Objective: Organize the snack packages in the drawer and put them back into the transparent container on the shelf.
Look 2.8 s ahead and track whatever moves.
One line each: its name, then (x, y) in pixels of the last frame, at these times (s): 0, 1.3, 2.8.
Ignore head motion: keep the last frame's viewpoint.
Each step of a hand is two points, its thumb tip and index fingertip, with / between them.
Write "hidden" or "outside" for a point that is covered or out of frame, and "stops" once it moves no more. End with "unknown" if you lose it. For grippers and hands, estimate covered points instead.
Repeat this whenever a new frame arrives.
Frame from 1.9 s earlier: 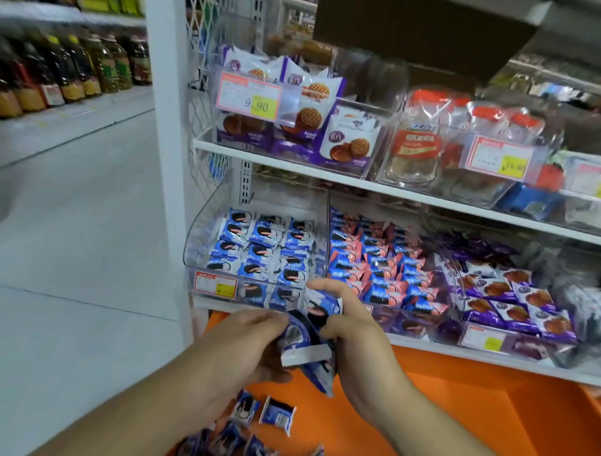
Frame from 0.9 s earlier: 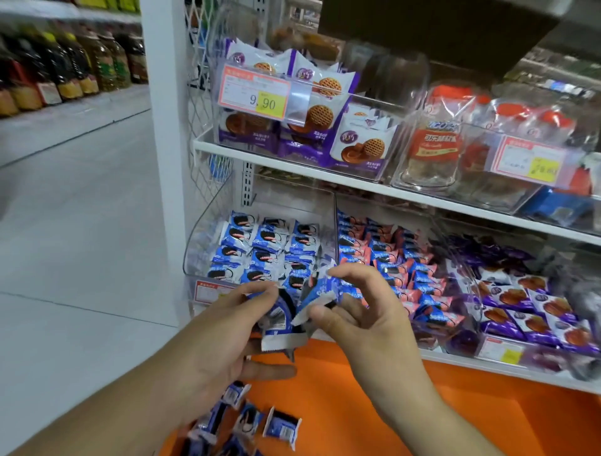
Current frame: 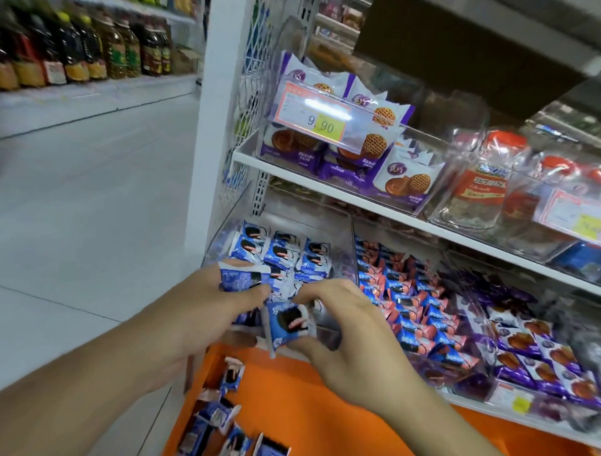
bunch of blue cookie packets: (244, 282) (267, 301) (239, 260)
left hand: (272, 291)/(269, 278) (301, 295)/(279, 281) (237, 260)/(231, 246)
right hand: (287, 345)/(298, 310) (291, 292)/(288, 286) (275, 283)/(269, 250)

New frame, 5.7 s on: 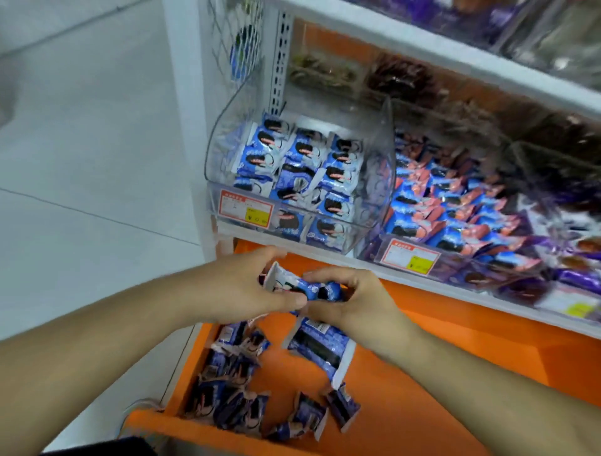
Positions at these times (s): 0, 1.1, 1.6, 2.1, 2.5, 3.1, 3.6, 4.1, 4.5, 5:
bunch of blue cookie packets: (305, 301) (278, 212) (250, 177) (257, 178) (245, 183) (251, 191) (260, 162) (242, 143) (231, 130) (226, 141)
blue cookie packet: hidden (398, 214) (339, 169) hidden hidden hidden hidden hidden hidden hidden
blue cookie packet: hidden hidden hidden hidden (322, 167) (334, 197) hidden hidden hidden hidden
blue cookie packet: hidden hidden hidden hidden hidden hidden hidden (283, 146) (282, 166) (286, 183)
left hand: (310, 294)/(298, 256) (316, 234)/(302, 187) (276, 189)/(271, 145) (281, 181)/(274, 142) (273, 173)/(265, 151) (280, 180)/(265, 159) (289, 148)/(283, 137) (258, 119)/(276, 130) (266, 156)/(239, 108) (237, 144)/(228, 115)
right hand: (302, 307)/(302, 284) (389, 224)/(387, 210) (329, 167)/(330, 154) (330, 167)/(307, 139) (336, 157)/(338, 151) (338, 211)/(342, 202) (254, 214)/(285, 158) (274, 169)/(293, 119) (271, 188)/(282, 158) (288, 195)/(289, 188)

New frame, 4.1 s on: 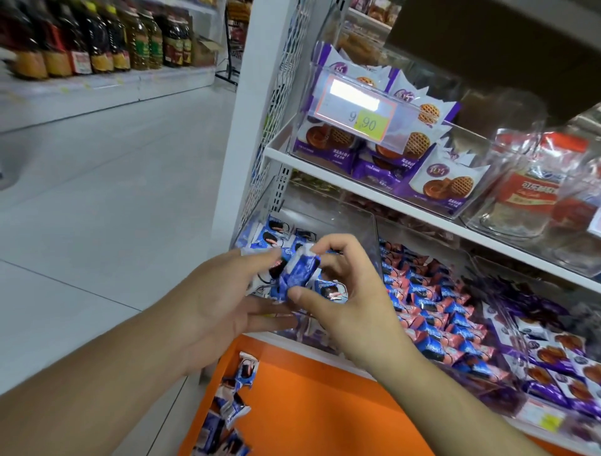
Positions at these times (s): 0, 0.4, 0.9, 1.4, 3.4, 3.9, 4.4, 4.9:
bunch of blue cookie packets: (266, 268) (257, 256) (249, 260) (267, 265) hidden hidden hidden hidden
blue cookie packet: (299, 273) (295, 287) (288, 287) (294, 294) (294, 294) (294, 294) (294, 294) hidden
blue cookie packet: hidden hidden hidden hidden (234, 377) (277, 380) (299, 349) (298, 235)
blue cookie packet: hidden hidden hidden hidden hidden (262, 417) (252, 454) (225, 375)
blue cookie packet: hidden hidden hidden hidden hidden hidden (286, 397) (247, 325)
left hand: (283, 254)/(293, 257) (284, 279)/(265, 238) (257, 263)/(253, 239) (269, 260)/(261, 252) unknown
right hand: (291, 293)/(310, 257) (286, 307)/(298, 284) (290, 300)/(291, 293) (294, 272)/(291, 252) (223, 417)/(216, 385) (273, 418)/(258, 399) (299, 440)/(273, 379) (294, 246)/(296, 211)

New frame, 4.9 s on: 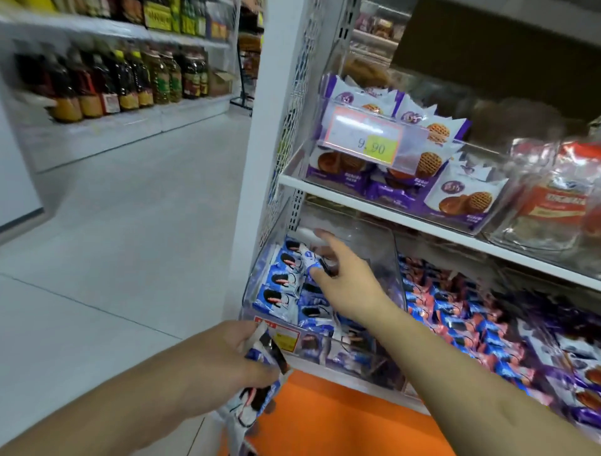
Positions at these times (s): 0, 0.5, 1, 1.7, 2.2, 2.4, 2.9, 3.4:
blue cookie packet: (315, 256) (300, 237) stops
blue cookie packet: (248, 402) (248, 350) (281, 291) (275, 305) (278, 300) (277, 300) hidden hidden
blue cookie packet: (268, 350) (257, 309) (239, 280) (246, 298) (244, 298) (245, 300) (289, 308) (305, 320)
left hand: (287, 370)/(280, 339) (275, 302)/(265, 302) (266, 272)/(273, 282) (250, 278)/(253, 283) (250, 278)/(253, 284) (253, 279)/(254, 287) (296, 291)/(293, 284) (306, 315)/(321, 301)
right hand: (311, 267)/(311, 232) (301, 248)/(299, 227) (272, 321)/(294, 294) (275, 312)/(272, 304) (281, 310)/(278, 299) (276, 310)/(272, 302) (304, 308)/(299, 287) (324, 323)/(314, 321)

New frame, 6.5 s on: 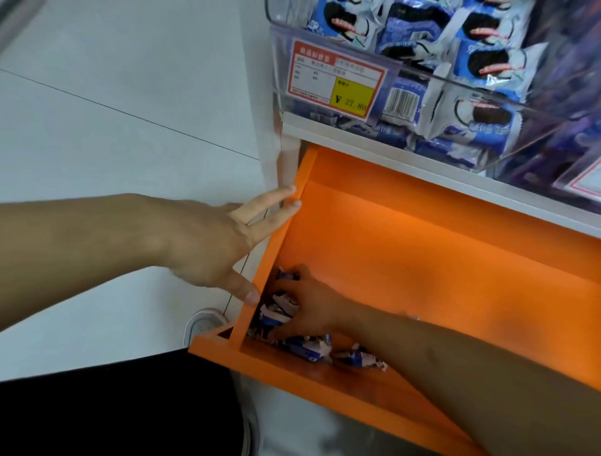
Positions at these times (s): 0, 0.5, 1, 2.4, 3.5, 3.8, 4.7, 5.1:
bunch of blue cookie packets: (282, 315) (286, 315) (409, 213) hidden hidden hidden hidden hidden
right hand: (271, 338)/(270, 291) (283, 328)/(286, 287) (388, 267)/(398, 162) outside outside outside outside outside

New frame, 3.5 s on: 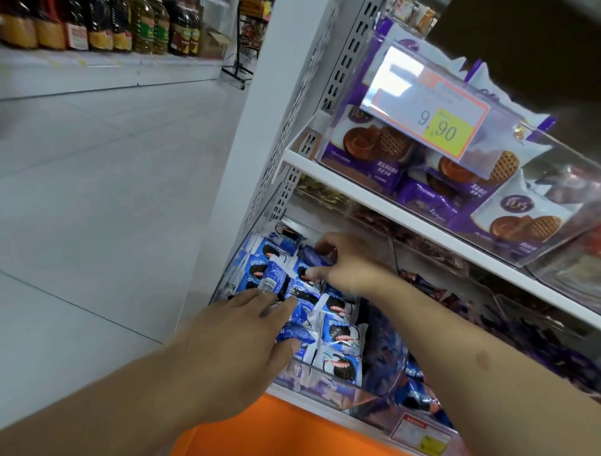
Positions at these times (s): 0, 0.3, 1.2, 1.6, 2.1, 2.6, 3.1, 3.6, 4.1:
blue cookie packet: (313, 257) (310, 260) (317, 268) (329, 281) (336, 288) hidden hidden hidden hidden
blue cookie packet: hidden hidden hidden hidden hidden (298, 308) (309, 273) hidden hidden
blue cookie packet: hidden hidden hidden hidden hidden hidden hidden (297, 287) (288, 244)
left hand: (297, 346)/(305, 285) (297, 345)/(305, 287) (298, 346)/(305, 290) (300, 348)/(306, 289) (299, 348)/(305, 289) (298, 330)/(282, 318) (298, 328)/(284, 323) (307, 283)/(291, 279) (293, 311)/(284, 269)
right hand: (306, 271)/(316, 254) (312, 269)/(319, 259) (327, 262)/(336, 258) (332, 294)/(325, 272) (349, 290)/(339, 274) (307, 310)/(304, 294) (308, 280)/(316, 270) (304, 298)/(304, 278) (281, 253)/(288, 231)

